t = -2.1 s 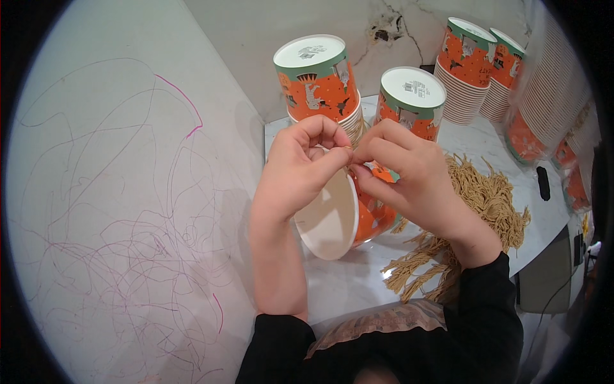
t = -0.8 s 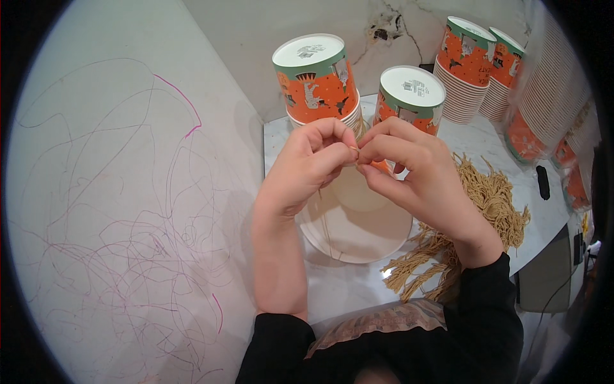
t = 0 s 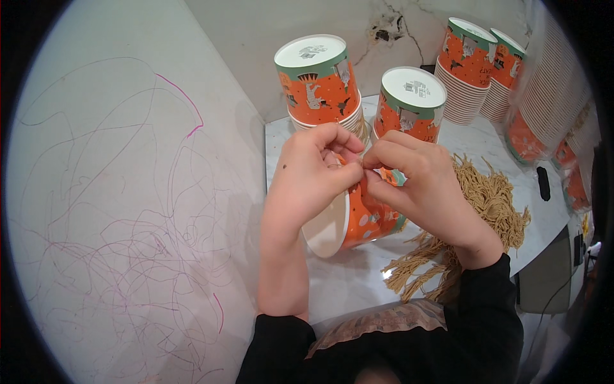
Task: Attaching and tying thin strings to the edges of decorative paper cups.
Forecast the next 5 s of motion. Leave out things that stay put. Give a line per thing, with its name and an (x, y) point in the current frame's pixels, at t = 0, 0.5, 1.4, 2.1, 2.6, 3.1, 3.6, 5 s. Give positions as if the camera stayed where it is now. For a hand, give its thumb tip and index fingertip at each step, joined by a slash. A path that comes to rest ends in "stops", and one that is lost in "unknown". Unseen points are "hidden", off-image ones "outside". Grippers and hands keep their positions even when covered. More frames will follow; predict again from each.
orange Halloween paper cup: (353, 211) (359, 221) (352, 221) (361, 216) (362, 219) (357, 209) (362, 201) (355, 194)
thin tan string: (363, 167) (356, 166) (353, 177) (357, 184) (352, 175) (355, 159) (362, 146) (351, 133)
left hand: (356, 166)/(353, 152) (348, 172)/(347, 160) (340, 174)/(347, 157) (342, 180)/(345, 173) (338, 176)/(348, 160) (344, 162)/(344, 155) (350, 142)/(354, 134) (344, 134)/(332, 136)
right hand: (375, 179)/(374, 166) (372, 178)/(375, 166) (370, 190)/(375, 187) (375, 192)/(379, 189) (367, 179)/(371, 169) (369, 159)/(372, 153) (369, 133)/(367, 135) (359, 135)/(357, 137)

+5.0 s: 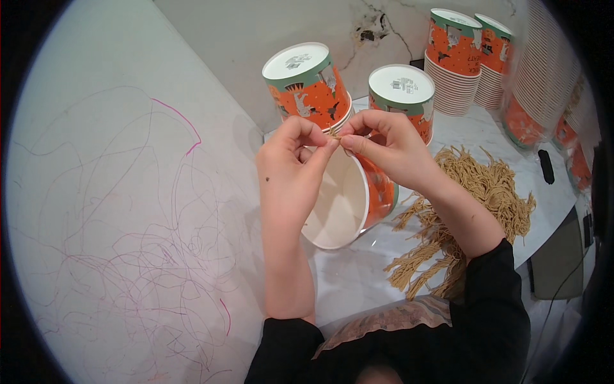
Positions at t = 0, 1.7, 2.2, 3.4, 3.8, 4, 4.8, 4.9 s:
orange Halloween paper cup: (346, 197) (344, 201) (341, 203) (338, 210) (338, 212) (341, 210) (347, 205) (347, 203)
thin tan string: (337, 138) (337, 146) (327, 156) (328, 157) (325, 165) (330, 164) (325, 165) (325, 167)
left hand: (330, 140)/(318, 142) (334, 145)/(330, 151) (324, 142)/(321, 147) (321, 148)/(318, 144) (323, 152)/(323, 149) (323, 156)/(324, 151) (332, 171)/(329, 162) (325, 172)/(320, 167)
right hand: (345, 139)/(344, 141) (344, 146)/(344, 145) (336, 165)/(339, 158) (336, 157)/(341, 154) (333, 173)/(337, 162) (335, 174)/(341, 169) (343, 171)/(351, 171) (346, 170)/(355, 169)

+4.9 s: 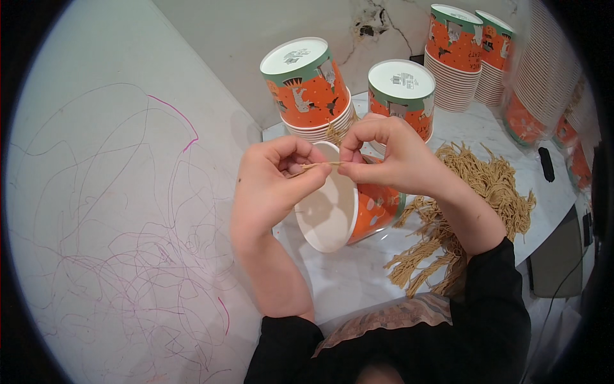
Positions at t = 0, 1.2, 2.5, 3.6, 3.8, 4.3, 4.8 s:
orange Halloween paper cup: (347, 200) (348, 206) (336, 208) (312, 193) (319, 197) (322, 133) (352, 63)
thin tan string: (324, 163) (328, 164) (326, 163) (256, 150) (267, 153) (310, 230) (409, 119)
left hand: (324, 169)/(320, 164) (318, 157)/(315, 160) (316, 157)/(296, 136) (219, 150)/(210, 145) (232, 147)/(223, 141) (270, 232)/(271, 199) (218, 141)/(232, 150)
right hand: (346, 166)/(355, 165) (357, 177)/(365, 174) (354, 167)/(358, 161) (354, 142)/(362, 136) (350, 151)/(359, 149) (388, 122)/(382, 98) (448, 67)/(449, 33)

